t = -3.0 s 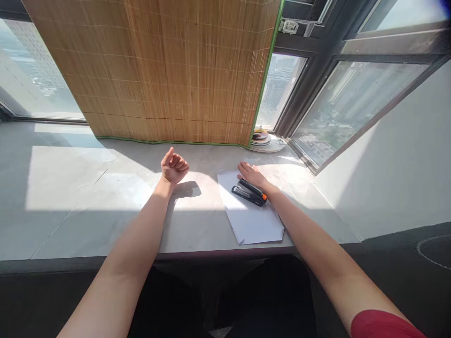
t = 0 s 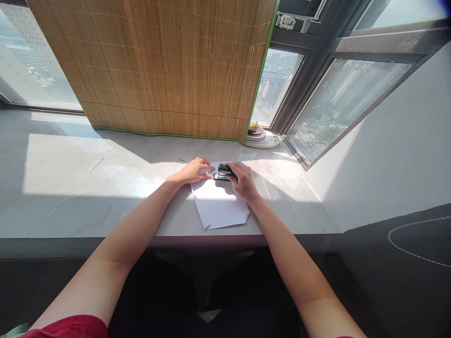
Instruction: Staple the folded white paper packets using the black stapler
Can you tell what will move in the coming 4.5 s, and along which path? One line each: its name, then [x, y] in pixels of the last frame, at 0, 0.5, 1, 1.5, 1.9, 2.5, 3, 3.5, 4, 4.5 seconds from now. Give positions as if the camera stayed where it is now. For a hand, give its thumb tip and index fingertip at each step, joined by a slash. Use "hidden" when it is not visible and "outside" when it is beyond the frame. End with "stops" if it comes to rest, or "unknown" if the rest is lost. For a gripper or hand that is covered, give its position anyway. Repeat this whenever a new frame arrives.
black stapler with orange button: [226, 173] [224, 179] [222, 180] [221, 182] [221, 181] [225, 170] [228, 167] [216, 185] stops
left hand: [212, 176]/[215, 171] [204, 170]/[213, 169] [198, 168]/[210, 165] [201, 168]/[211, 168] [201, 168]/[210, 168] [208, 150]/[215, 166] [205, 154]/[206, 163] [209, 153]/[210, 152] [222, 172]/[222, 164] [222, 171]/[220, 164]
right hand: [230, 174]/[224, 165] [243, 165]/[238, 174] [239, 172]/[246, 180] [233, 170]/[243, 181] [219, 184]/[221, 178] [233, 173]/[224, 169] [233, 171]/[228, 167] [215, 189]/[215, 182] [222, 174]/[215, 169] [225, 173]/[217, 171]

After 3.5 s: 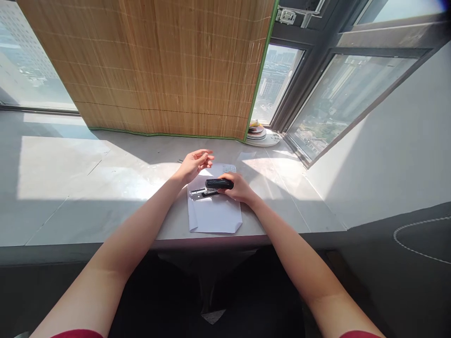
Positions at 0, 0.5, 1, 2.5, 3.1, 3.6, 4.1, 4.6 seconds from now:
black stapler with orange button: [218, 186] [217, 186] [217, 186] [217, 186] [217, 186] [216, 187] [229, 170] [230, 171]
small strip of metal staples: hidden hidden hidden [247, 165] [246, 167] [257, 165] stops
left hand: [210, 153]/[211, 152] [224, 172]/[223, 164] [224, 172]/[222, 164] [188, 168]/[194, 164] [185, 162]/[181, 162] unknown
right hand: [217, 190]/[216, 183] [224, 175]/[217, 170] [227, 174]/[219, 171] [250, 167]/[246, 168] [248, 168]/[244, 169] [220, 189]/[217, 182] [231, 174]/[230, 168] [231, 173]/[231, 168]

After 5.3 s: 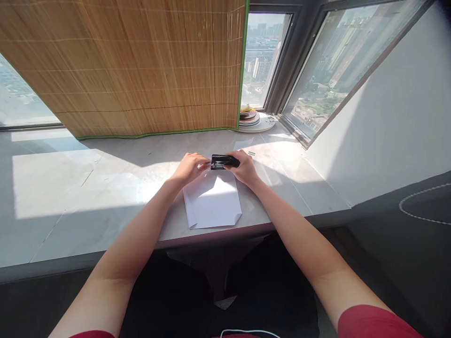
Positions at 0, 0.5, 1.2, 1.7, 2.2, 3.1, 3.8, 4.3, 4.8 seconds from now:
black stapler with orange button: [225, 161] [228, 161] [244, 148] [244, 159] [239, 160] [234, 161] [234, 161] [231, 162] [231, 162]
folded white paper packet: [211, 195] [211, 195] [211, 195] [207, 185] [211, 191] stops
left hand: [210, 165]/[211, 167] [204, 164]/[205, 162] [202, 162]/[202, 155] [187, 154]/[189, 158] [203, 161]/[204, 159] [224, 184]/[229, 173] stops
right hand: [226, 165]/[224, 159] [226, 165]/[227, 157] [241, 153]/[245, 146] [245, 162]/[243, 155] [234, 163]/[233, 156] [234, 159]/[226, 155] stops

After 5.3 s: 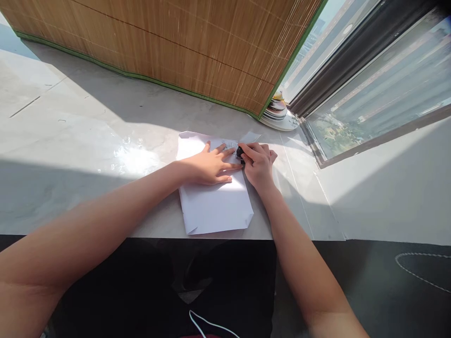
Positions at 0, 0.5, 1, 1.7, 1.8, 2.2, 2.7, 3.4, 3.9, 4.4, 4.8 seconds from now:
black stapler with orange button: [242, 155] [241, 155] [253, 150] [229, 151] [219, 157] [221, 164] [220, 164] [267, 180] stops
folded white paper packet: [215, 187] [215, 187] [215, 187] [215, 187] [215, 187] [215, 187] [215, 187] [260, 200] stops
left hand: [233, 181]/[242, 168] [232, 180]/[241, 167] [231, 179]/[236, 159] [198, 113]/[189, 127] [187, 108]/[175, 121] [175, 99]/[176, 120] [169, 102]/[172, 111] [175, 104]/[179, 113] [173, 105]/[177, 113] [181, 126]/[185, 129] [174, 160]/[177, 148]
right hand: [245, 154]/[236, 146] [248, 153]/[237, 146] [260, 147]/[254, 139] [230, 156]/[236, 155] [220, 162]/[225, 161] [253, 148]/[252, 164] [233, 164]/[227, 153] [274, 191]/[273, 176] [289, 173]/[286, 184] [288, 172]/[287, 186] [289, 167]/[282, 174]

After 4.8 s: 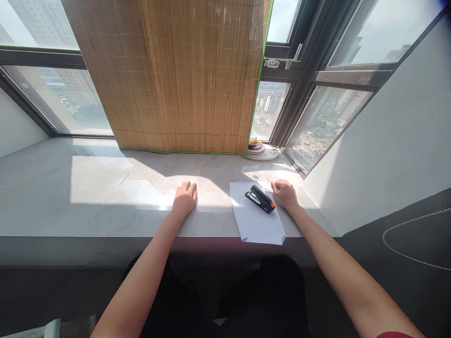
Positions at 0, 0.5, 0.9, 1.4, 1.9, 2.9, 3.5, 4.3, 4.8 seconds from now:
black stapler with orange button: [260, 199] [246, 199] [184, 197] [168, 200] [168, 200] [190, 192] [223, 196] [221, 200] [220, 199]
folded white paper packet: [256, 212] [242, 213] [178, 211] [163, 215] [163, 215] [190, 211] [221, 214] [221, 220] [221, 220]
left hand: [193, 193]/[195, 186] [138, 201]/[127, 198] [137, 200]/[126, 197] [136, 201]/[126, 197] [136, 201]/[127, 197] [132, 201]/[127, 198] [208, 215]/[207, 205] [206, 215]/[205, 206] [205, 214]/[203, 203]
right hand: [272, 185]/[270, 191] [237, 186]/[238, 179] [179, 184]/[183, 176] [188, 175]/[190, 180] [230, 179]/[233, 185] [190, 199]/[189, 193] [228, 204]/[227, 196] [239, 196]/[239, 208] [228, 204]/[228, 195]

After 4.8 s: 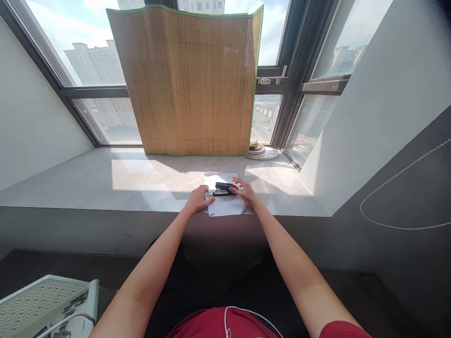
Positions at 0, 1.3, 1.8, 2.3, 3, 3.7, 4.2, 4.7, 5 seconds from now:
left hand: [213, 198]/[211, 190] [197, 180]/[196, 178] [226, 185]/[225, 186] [228, 184]/[222, 187] [187, 178]/[188, 176] [192, 180]/[197, 177] [205, 181]/[209, 178] [213, 188]/[215, 188] [213, 189]/[215, 190]
right hand: [230, 188]/[230, 182] [231, 191]/[233, 187] [231, 189]/[228, 186] [231, 191]/[226, 189] [259, 173]/[258, 175] [250, 178]/[250, 179] [240, 175]/[242, 182] [226, 191]/[224, 180] [229, 192]/[224, 180]

